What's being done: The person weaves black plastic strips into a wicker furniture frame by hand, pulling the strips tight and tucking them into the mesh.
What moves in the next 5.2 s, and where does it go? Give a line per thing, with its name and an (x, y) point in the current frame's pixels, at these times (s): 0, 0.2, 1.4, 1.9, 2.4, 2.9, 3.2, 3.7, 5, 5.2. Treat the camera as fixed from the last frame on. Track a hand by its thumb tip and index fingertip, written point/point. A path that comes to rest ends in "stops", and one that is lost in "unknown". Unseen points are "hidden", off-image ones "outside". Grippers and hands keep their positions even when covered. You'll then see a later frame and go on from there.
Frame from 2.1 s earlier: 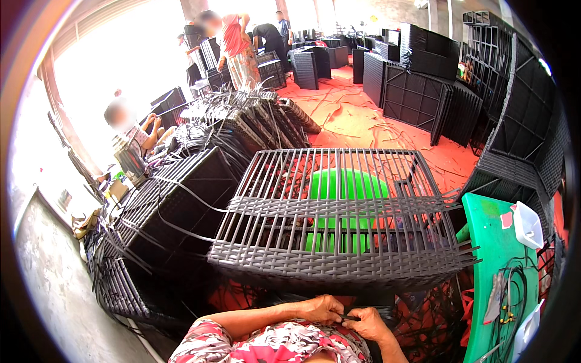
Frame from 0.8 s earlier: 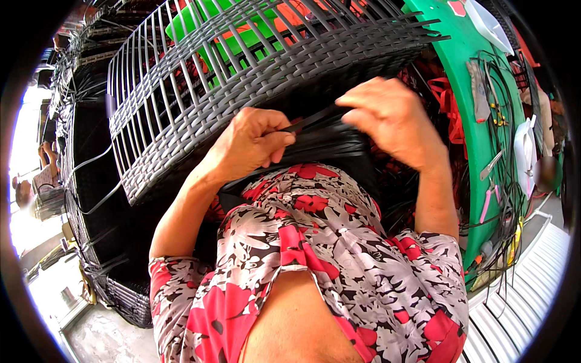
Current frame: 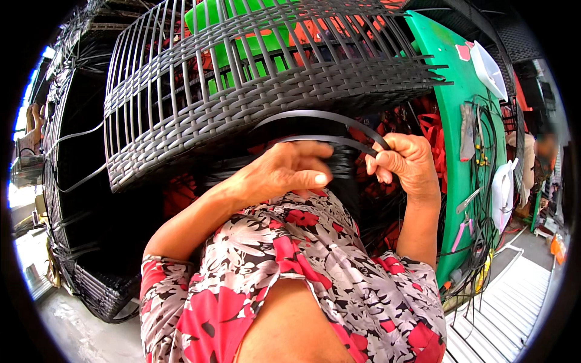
pair of black plastic weaving strips: (340, 127) (340, 134) (316, 129) (337, 126) (336, 87) (373, 115) (367, 115) (366, 133) (419, 38) (416, 40)
left hand: (326, 178)/(330, 159) (326, 123)/(348, 109) (330, 128)/(344, 146) (354, 165)/(364, 172) (351, 136)/(360, 126) (344, 83)/(355, 86) (363, 91)/(365, 98) (364, 118)/(370, 124) (392, 36)/(401, 35) (394, 37)/(401, 35)
right hand: (375, 155)/(375, 165) (383, 170)/(385, 176) (326, 82)/(313, 90) (315, 80)/(310, 87) (345, 101)/(340, 89) (387, 120)/(387, 123) (380, 128)/(383, 137) (368, 138)/(364, 139) (433, 44)/(443, 57) (428, 45)/(435, 56)

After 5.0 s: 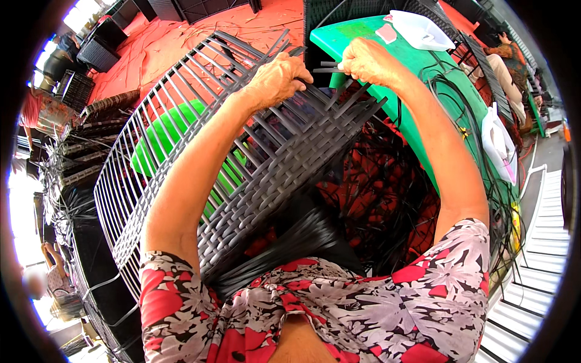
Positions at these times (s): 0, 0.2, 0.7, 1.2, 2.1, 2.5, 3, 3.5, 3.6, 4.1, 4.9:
pair of black plastic weaving strips: (325, 69) (324, 74) (324, 77) (315, 82) (310, 84) (311, 86) (309, 84) (317, 83) (306, 80) (278, 108) (264, 132)
left hand: (300, 86)/(308, 79) (302, 86)/(308, 78) (301, 81)/(293, 78) (303, 83)/(292, 79) (297, 81)/(292, 80) (305, 89)/(295, 88) (302, 83)/(300, 85) (299, 78)/(295, 85) (295, 85)/(293, 89) (272, 110)/(272, 111) (258, 138)/(255, 135)
right hand: (341, 67)/(359, 72) (338, 70)/(352, 76) (341, 74)/(350, 80) (327, 84)/(333, 89) (320, 88)/(326, 90) (315, 85)/(326, 89) (314, 86)/(323, 86) (324, 82)/(319, 80) (317, 82)/(310, 77) (284, 107)/(284, 108) (270, 127)/(277, 131)

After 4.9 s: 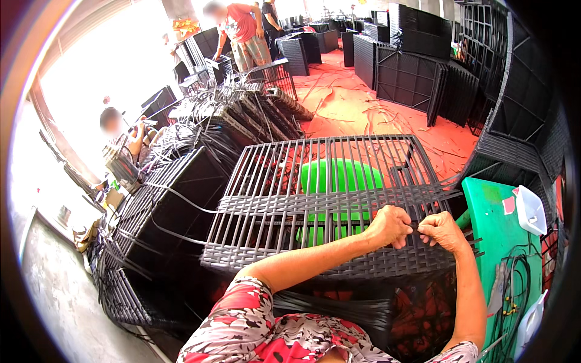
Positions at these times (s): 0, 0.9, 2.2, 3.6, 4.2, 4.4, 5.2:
pair of black plastic weaving strips: (415, 228) (441, 213) (437, 213) (418, 228) (410, 221) (406, 226) (392, 222)
left hand: (410, 229)/(408, 226) (438, 209)/(438, 209) (431, 215)/(429, 216) (413, 232)/(415, 226) (406, 218)/(406, 217) (391, 228)/(392, 224) (390, 219)/(387, 218)
right hand: (421, 228)/(421, 233) (445, 217)/(444, 222) (446, 211)/(449, 207) (426, 230)/(423, 230) (415, 223)/(414, 229) (419, 227)/(421, 230) (396, 223)/(394, 224)

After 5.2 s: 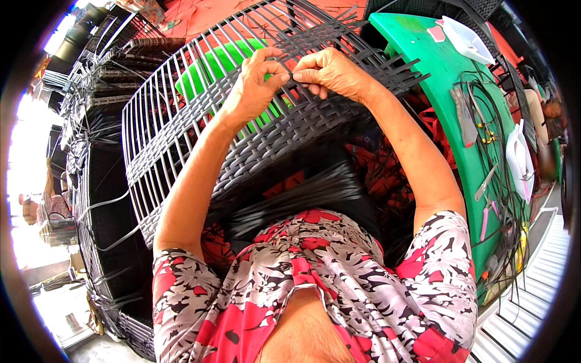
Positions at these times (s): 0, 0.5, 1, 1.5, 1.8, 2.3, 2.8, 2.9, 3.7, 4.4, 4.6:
pair of black plastic weaving strips: (290, 77) (289, 95) (280, 85) (271, 91) (271, 103) (255, 100) (248, 106) (252, 111) (251, 118) (219, 115) (233, 133)
left hand: (287, 75)/(283, 77) (286, 102)/(284, 95) (269, 87)/(266, 86) (261, 107)/(260, 100) (270, 110)/(267, 100) (245, 106)/(247, 100) (244, 125)/(242, 114) (249, 125)/(244, 113) (248, 125)/(245, 116) (209, 128)/(204, 119) (229, 140)/(223, 125)
right hand: (295, 75)/(295, 79) (296, 87)/(296, 86) (289, 78)/(286, 71) (281, 90)/(281, 89) (281, 96)/(280, 97) (258, 92)/(253, 87) (262, 104)/(262, 103) (260, 103)/(262, 101) (259, 113)/(256, 113) (228, 117)/(232, 112) (238, 126)/(241, 122)

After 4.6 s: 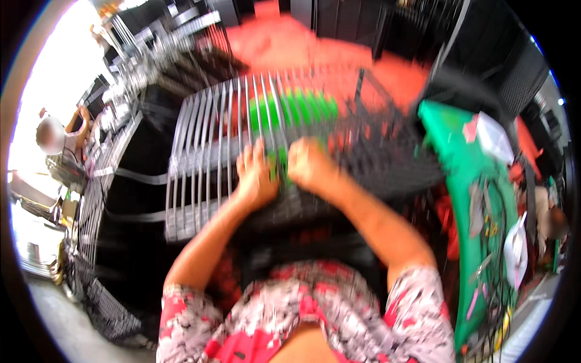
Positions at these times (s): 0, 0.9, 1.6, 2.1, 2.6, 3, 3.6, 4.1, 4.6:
pair of black plastic weaving strips: (283, 172) (257, 165) (259, 169) (249, 170) (237, 175) (233, 178) (216, 177) (217, 183) (215, 182)
left hand: (276, 177)/(274, 162) (249, 163)/(249, 161) (254, 177)/(251, 163) (238, 166)/(234, 169) (229, 185)/(229, 172) (227, 181)/(226, 179) (207, 185)/(207, 178) (215, 191)/(216, 185) (213, 188)/(213, 185)
right hand: (292, 169)/(296, 167) (259, 165)/(258, 166) (267, 162)/(268, 160) (250, 161)/(249, 156) (244, 166)/(247, 166) (235, 172)/(236, 170) (222, 174)/(226, 175) (221, 182)/(222, 179) (219, 184)/(220, 180)

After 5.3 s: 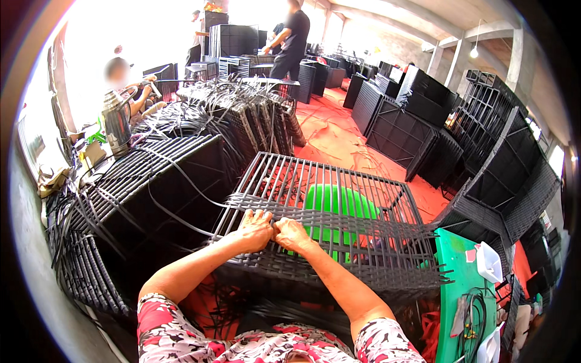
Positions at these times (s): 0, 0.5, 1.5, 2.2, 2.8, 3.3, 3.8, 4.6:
pair of black plastic weaving strips: (274, 232) (276, 235) (248, 228) (248, 227) (258, 218) (258, 220) (255, 217) (241, 216)
left hand: (262, 240)/(264, 234) (268, 237)/(265, 234) (241, 231)/(238, 232) (244, 228)/(241, 230) (250, 228)/(253, 217) (251, 224)/(255, 214) (246, 218)/(245, 218) (230, 223)/(237, 214)
right hand: (273, 237)/(277, 235) (272, 236)/(275, 229) (253, 230)/(251, 228) (251, 231)/(250, 230) (260, 219)/(262, 222) (261, 224)/(261, 224) (261, 216)/(263, 212) (250, 214)/(251, 217)

